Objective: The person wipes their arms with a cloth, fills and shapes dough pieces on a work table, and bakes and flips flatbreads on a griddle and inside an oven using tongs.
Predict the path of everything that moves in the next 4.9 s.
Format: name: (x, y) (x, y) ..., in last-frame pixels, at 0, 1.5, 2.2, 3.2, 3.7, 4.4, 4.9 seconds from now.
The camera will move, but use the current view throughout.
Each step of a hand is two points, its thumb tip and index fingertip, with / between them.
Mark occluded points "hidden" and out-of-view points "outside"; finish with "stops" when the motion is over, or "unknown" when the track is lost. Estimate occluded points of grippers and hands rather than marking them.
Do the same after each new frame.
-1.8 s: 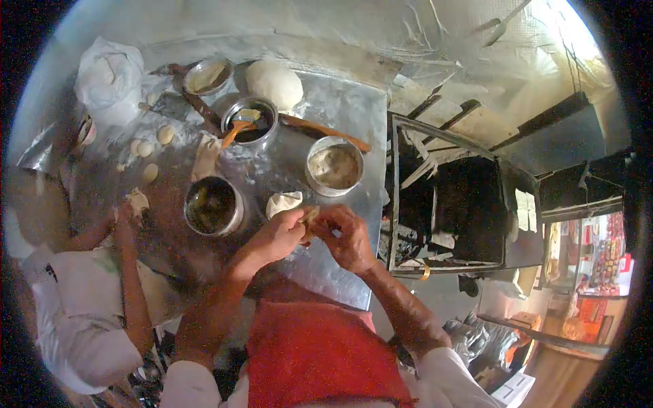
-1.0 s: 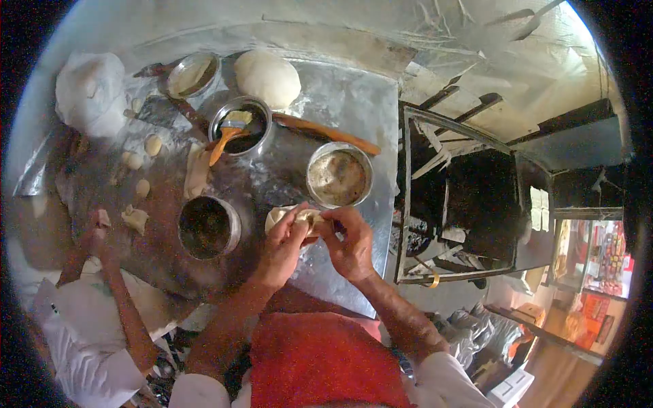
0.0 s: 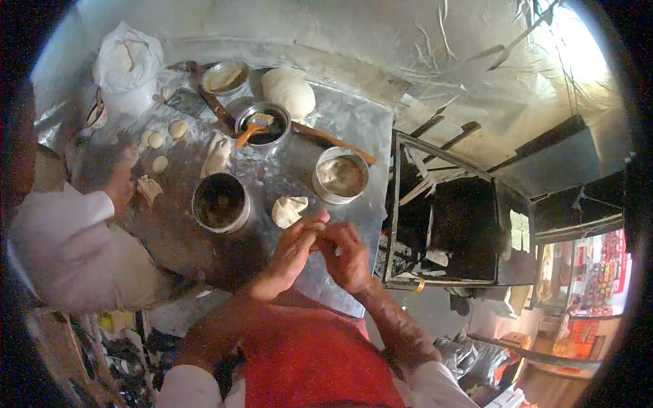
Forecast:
round filled dough ball: (318, 234) (338, 249) (394, 242) (367, 245) (353, 246) (311, 271) (265, 244)
small dough scrap: hidden hidden hidden hidden hidden (352, 266) (327, 243)
left hand: (314, 228)/(326, 218) (345, 262)/(355, 217) (383, 246)/(402, 243) (368, 253)/(367, 229) (352, 253)/(354, 228) (318, 264)/(318, 257) (269, 259)/(263, 238)
right hand: (325, 243)/(324, 237) (333, 262)/(336, 237) (403, 247)/(406, 235) (374, 224)/(358, 227) (364, 225)/(348, 247) (348, 261)/(345, 256) (335, 251)/(333, 239)

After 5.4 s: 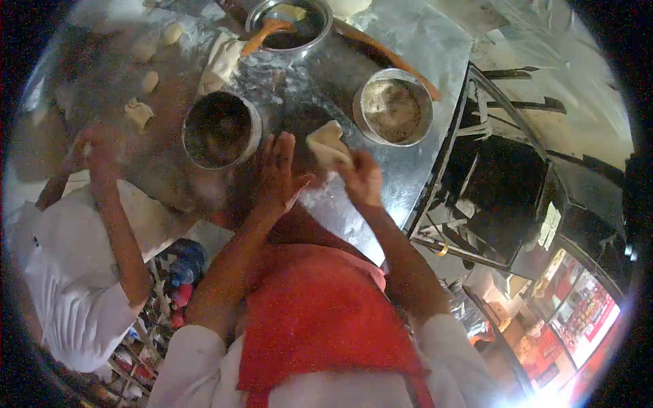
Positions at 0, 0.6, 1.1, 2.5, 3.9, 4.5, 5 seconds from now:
round filled dough ball: (283, 181) (288, 177) (301, 143) (274, 117) stops
folded dough piece / dough ball: (329, 146) (374, 175) (359, 178) (332, 201) (359, 248) (329, 246) (281, 212)
steel pot of dark filling: (221, 131) (184, 131) (173, 156) stops
small dough scrap: (357, 195) (357, 195) (357, 195) (357, 195) (357, 195) (357, 195) (343, 179)
left hand: (312, 173)/(289, 136) (245, 150)/(230, 130) (308, 154)/(312, 134) (328, 203)/(344, 188) (346, 240)/(368, 232) (337, 251)/(343, 237) (281, 221)/(282, 188)
right hand: (339, 163)/(346, 161) (386, 192)/(392, 185) (367, 184)/(373, 169) (350, 222)/(349, 217) (373, 249)/(387, 229) (358, 252)/(360, 247) (337, 186)/(344, 171)

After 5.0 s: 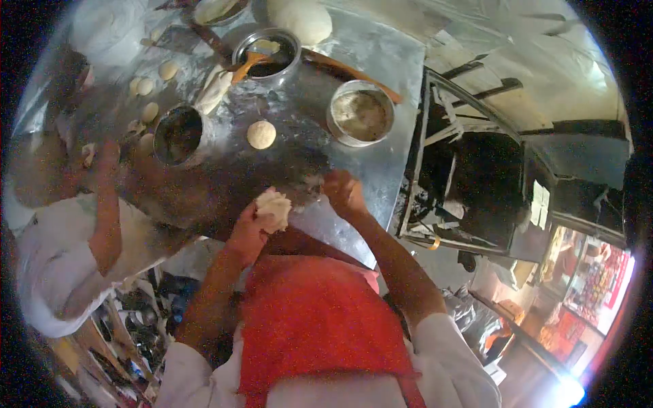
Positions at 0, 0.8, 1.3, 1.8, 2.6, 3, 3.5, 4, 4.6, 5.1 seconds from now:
folded dough piece / dough ball: (272, 209) (323, 184) (323, 205) (334, 202) (313, 154) (309, 121) (333, 104) (340, 99) (346, 138) (335, 165)
small dough scrap: (326, 185) (318, 143) stops
left hand: (273, 216)/(272, 189) (309, 191)/(308, 182) (314, 204)/(322, 190) (324, 205)/(330, 197) (313, 151)/(320, 143) (311, 120)/(312, 109) (322, 88)/(334, 89) (322, 83)/(338, 82) (344, 137)/(356, 122) (328, 164)/(339, 144)
right hand: (322, 190)/(326, 176) (332, 198)/(335, 183) (329, 215)/(334, 201) (343, 208)/(348, 197) (339, 154)/(340, 143) (346, 120)/(340, 109) (362, 102)/(361, 104) (366, 103)/(365, 80) (360, 152)/(364, 134) (347, 173)/(351, 157)

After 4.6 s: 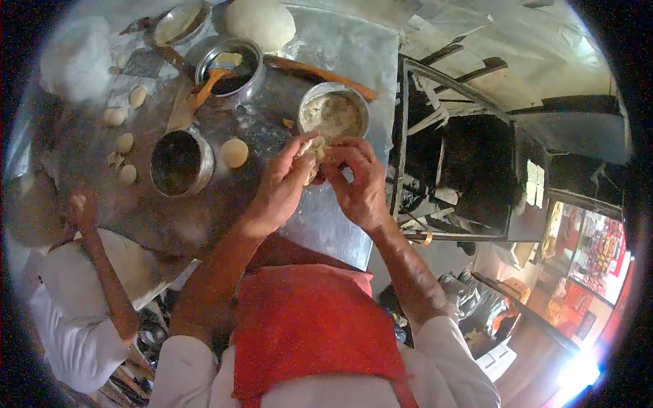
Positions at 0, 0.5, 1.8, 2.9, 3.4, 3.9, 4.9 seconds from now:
folded dough piece / dough ball: (311, 155) (302, 196) (340, 185) (313, 326) (311, 315) (309, 304) (334, 300)
left hand: (309, 155)/(321, 135) (297, 183)/(307, 160) (309, 181)/(324, 165) (322, 285)/(335, 250) (325, 286)/(338, 228) (329, 266)/(336, 213) (348, 242)/(360, 218)
right hand: (328, 168)/(330, 148) (317, 192)/(319, 175) (330, 193)/(336, 178) (318, 296)/(330, 244) (317, 273)/(320, 247) (320, 266)/(319, 240) (362, 214)/(337, 213)

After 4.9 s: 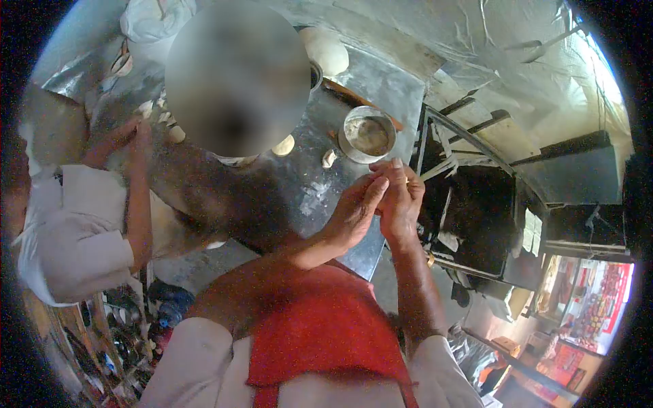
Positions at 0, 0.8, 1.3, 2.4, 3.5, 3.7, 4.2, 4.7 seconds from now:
folded dough piece / dough ball: (380, 196) (380, 196) (337, 208) hidden hidden (294, 164) stops
tiny dough scrap: hidden hidden hidden (340, 188) (340, 188) (338, 188) (349, 167) (344, 170)
left hand: (383, 185)/(389, 180) (381, 200)/(382, 174) (349, 203)/(356, 197) (313, 169)/(310, 151) (309, 171)/(311, 147) (270, 106)/(269, 85) (158, 109)/(142, 113) (160, 109)/(152, 105)
right hand: (395, 164)/(375, 170) (398, 174)/(381, 189) (356, 211)/(358, 195) (367, 172)/(372, 164) (347, 195)/(347, 197) (338, 197)/(339, 196) (338, 172)/(348, 157) (316, 157)/(317, 137)

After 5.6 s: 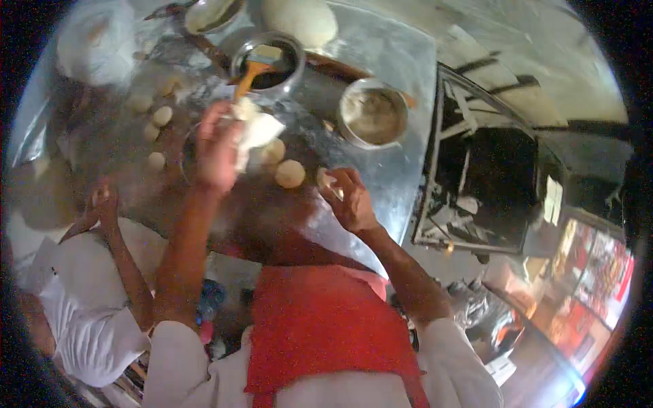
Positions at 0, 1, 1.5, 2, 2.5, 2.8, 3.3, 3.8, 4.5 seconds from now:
long dough strip: (255, 131) (360, 213) (350, 231) (348, 266) (296, 234) (282, 216) (294, 209) (347, 225) (357, 225)
left hand: (238, 121)/(234, 105) (354, 226)/(352, 200) (344, 240)/(348, 223) (354, 267)/(357, 258) (300, 236)/(312, 230) (288, 221)/(290, 200) (297, 213)/(299, 201) (355, 242)/(358, 213) (347, 234)/(347, 220)
right hand: (325, 190)/(328, 175) (366, 219)/(358, 211) (369, 241)/(363, 225) (346, 267)/(349, 256) (347, 188)/(354, 181) (332, 201)/(331, 196) (336, 187)/(335, 182) (351, 227)/(352, 222) (358, 237)/(360, 227)

